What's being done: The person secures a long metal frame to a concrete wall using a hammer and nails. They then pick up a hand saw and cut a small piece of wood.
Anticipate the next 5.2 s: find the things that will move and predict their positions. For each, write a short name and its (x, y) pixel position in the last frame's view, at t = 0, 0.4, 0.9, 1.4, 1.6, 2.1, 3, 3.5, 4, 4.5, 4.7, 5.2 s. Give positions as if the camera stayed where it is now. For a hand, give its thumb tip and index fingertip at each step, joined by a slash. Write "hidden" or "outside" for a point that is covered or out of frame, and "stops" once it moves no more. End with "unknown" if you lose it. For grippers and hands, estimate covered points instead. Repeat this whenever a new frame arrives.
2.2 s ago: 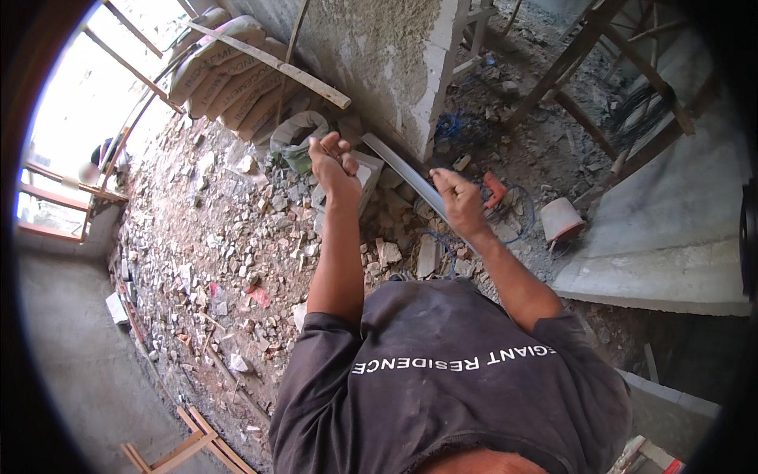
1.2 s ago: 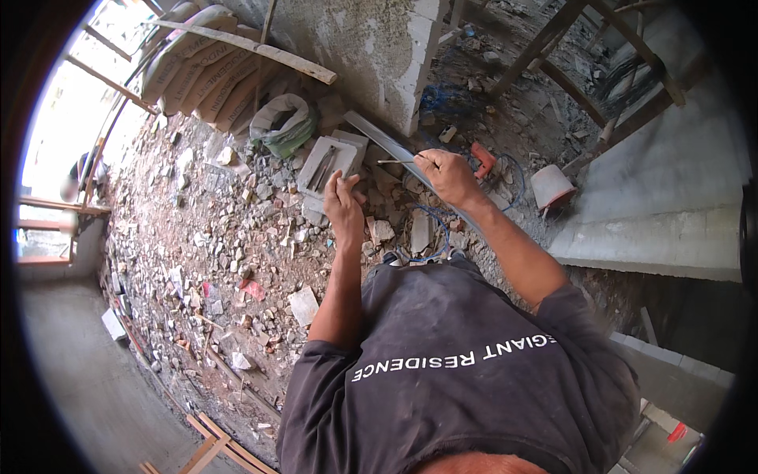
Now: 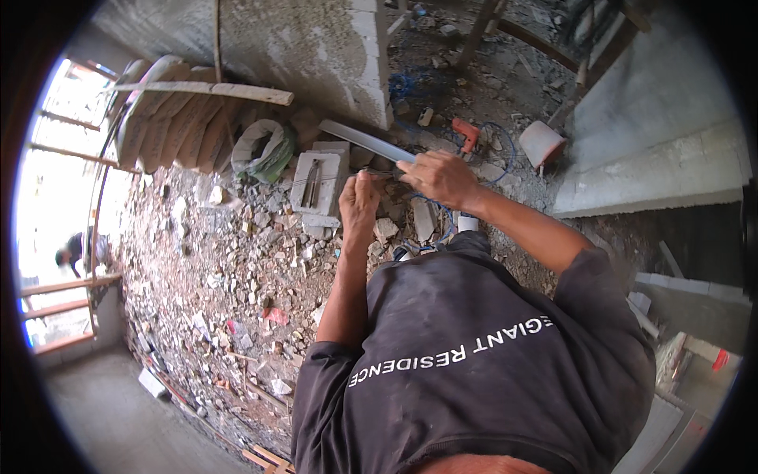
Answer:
steel nail: (391, 175) (373, 169) (375, 176) (378, 181) (378, 183) (381, 182) (375, 189) (392, 195) (382, 192) (374, 187) (383, 200) (387, 194)
thin tie wire: (370, 172) (348, 170) (336, 182) (341, 188) (342, 190) (325, 190) (312, 196) (374, 185) (368, 187) (364, 184) (338, 155) (380, 194)
left hand: (362, 173)/(375, 182) (370, 174)/(378, 176) (374, 181)/(383, 182) (367, 182)/(381, 192) (367, 183)/(382, 195) (370, 182)/(386, 195) (375, 192)/(379, 192) (377, 189)/(386, 188) (374, 190)/(372, 196) (351, 183)/(368, 193) (365, 188)/(379, 201) (375, 193)/(385, 203)
right hand: (409, 180)/(403, 166) (387, 175)/(381, 167) (389, 181)/(383, 172) (392, 188)/(386, 179) (394, 190)/(388, 180) (397, 189)/(392, 181) (391, 203)/(385, 191) (402, 213)/(398, 198) (393, 210)/(393, 201) (392, 201)/(382, 186) (401, 217)/(374, 191) (403, 216)/(390, 186)

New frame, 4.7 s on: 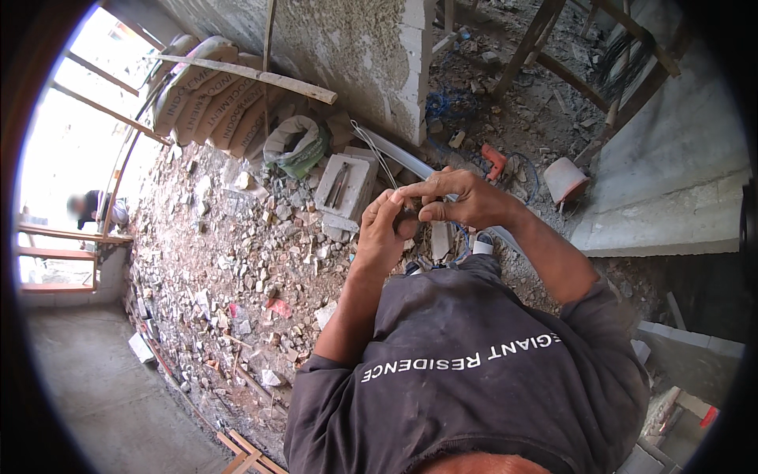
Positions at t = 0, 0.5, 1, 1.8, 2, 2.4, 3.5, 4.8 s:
thin tie wire: (375, 154) (407, 198) hidden hidden hidden (387, 211) hidden hidden
left hand: (395, 190)/(406, 204) (403, 197)/(410, 208) (417, 220)/(413, 217) (411, 215)/(405, 215) (406, 208)/(400, 206) (392, 210)/(397, 219) (347, 279)/(354, 281) (376, 300)/(373, 296)
right hand: (424, 220)/(403, 193) (425, 221)/(418, 193) (424, 227)/(424, 220) (415, 225)/(416, 227) (414, 220)/(417, 222) (414, 209)/(417, 211) (485, 295)/(497, 301) (478, 265)/(485, 265)

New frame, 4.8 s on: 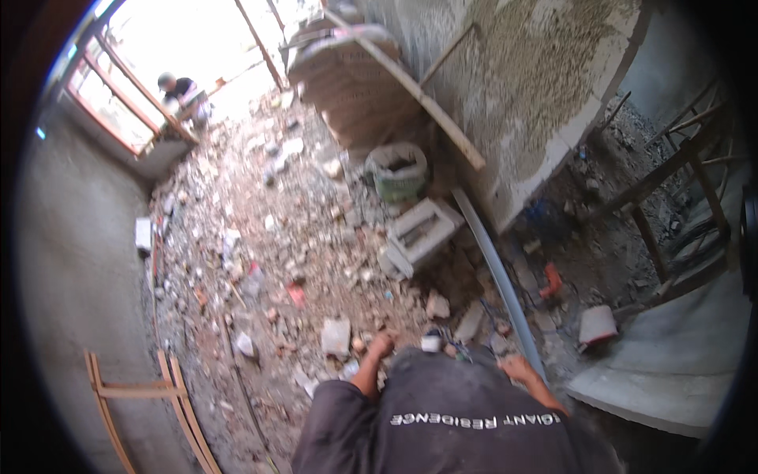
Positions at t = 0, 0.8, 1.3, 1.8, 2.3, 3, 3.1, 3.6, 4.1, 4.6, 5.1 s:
wooden-handled hammer: (313, 37) (313, 37) (313, 37) (313, 37) (313, 37) (316, 32) (316, 30) (298, 175) (375, 280) (425, 375) (445, 369)
left hand: (406, 344)/(405, 339) (394, 387)/(393, 394) (347, 389)/(349, 394) (275, 305)/(279, 311) (279, 313)/(280, 317) (257, 276)/(257, 282) (254, 270)/(254, 277) (257, 213)/(255, 222) (307, 211)/(302, 218) (369, 271)/(375, 270) (400, 288)/(404, 286)
right hand: (508, 367)/(512, 370) (537, 393)/(540, 400) (464, 306)/(470, 314) (345, 187)/(350, 197) (309, 64)/(313, 73) (303, 52)/(305, 55) (303, 60)/(309, 60) (303, 205)/(320, 206) (351, 299)/(373, 313) (395, 384)/(413, 389) (410, 380)/(426, 377)

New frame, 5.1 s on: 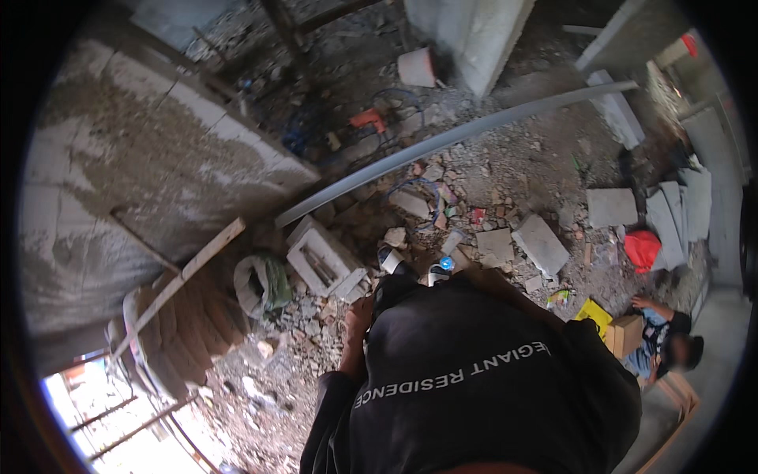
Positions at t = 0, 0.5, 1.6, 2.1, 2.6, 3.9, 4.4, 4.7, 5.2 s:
wooden-handled hammer: (458, 254) (450, 234) (452, 215) (437, 212) (421, 222) (368, 177) stops
left hand: (375, 303)/(373, 298) (386, 292)/(383, 292) (406, 269)/(405, 263) (407, 272)/(408, 271) (343, 234)/(342, 234) (299, 156)/(293, 162) (288, 165)/(277, 165) (289, 170)/(285, 171) (288, 175)/(286, 176)
right hand: (471, 284)/(467, 267) (469, 271)/(473, 262) (481, 235)/(481, 229) (469, 218)/(472, 212) (462, 245)/(463, 240) (375, 189)/(377, 189) (372, 190)/(375, 189) stops

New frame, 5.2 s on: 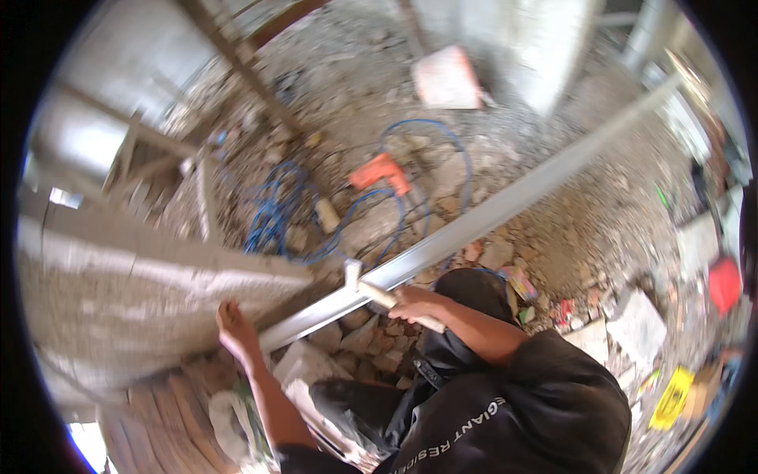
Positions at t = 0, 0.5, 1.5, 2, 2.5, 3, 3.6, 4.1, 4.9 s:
wooden-handled hammer: (381, 295) (393, 293) (392, 304) (392, 308) (391, 310) (390, 312) (388, 315) (379, 311) (308, 256)
steel nail: hidden (256, 268) hidden hidden hidden hidden hidden hidden (252, 240)
left hand: (234, 303)/(232, 302) (257, 275)/(251, 270) (251, 236)/(247, 237) (246, 242)/(237, 237) (251, 245)/(244, 244) (250, 240)/(244, 245) (262, 244)/(257, 247) (262, 242)/(256, 248) (256, 249)/(253, 245)
right hand: (392, 316)/(399, 312) (403, 311)/(407, 302) (404, 325)/(414, 312) (404, 327)/(414, 313) (405, 328)/(416, 316) (404, 330)/(415, 317) (401, 332)/(412, 320) (390, 330)/(400, 318) (294, 290)/(298, 286)

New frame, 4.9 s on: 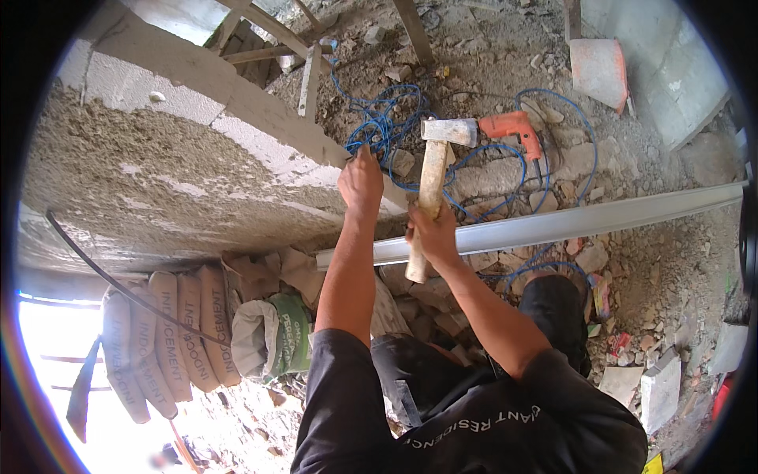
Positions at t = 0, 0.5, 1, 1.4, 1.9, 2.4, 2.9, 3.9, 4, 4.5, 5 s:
wooden-handled hammer: (432, 184) (412, 185) (391, 201) (391, 196) (383, 205) (374, 209) (378, 203) (495, 301) (498, 302) (492, 295) hidden
steel nail: (365, 147) (352, 149) (355, 171) (341, 178) (345, 173) (344, 174) (345, 172) stops
thin tie wire: hidden hidden hidden hidden hidden hidden hidden (363, 233) (364, 225) (365, 221) (361, 196)
left hand: (368, 158)/(365, 152) (365, 166)/(354, 151) (357, 183)/(350, 183) (347, 186)/(343, 190) (347, 186)/(341, 189) (347, 187)/(340, 188) (348, 184)/(342, 184) (366, 199)/(362, 197) (367, 196)/(364, 195) (340, 190)/(350, 188) (353, 201)/(358, 192)
right hand: (403, 216)/(408, 213) (404, 211)/(408, 211) (386, 218)/(389, 221) (379, 215)/(383, 219) (376, 219)/(382, 224) (378, 214)/(381, 218) (374, 218)/(380, 223) (507, 312)/(510, 301) (509, 310)/(513, 300) (442, 236)/(445, 234) (352, 191)/(362, 183)

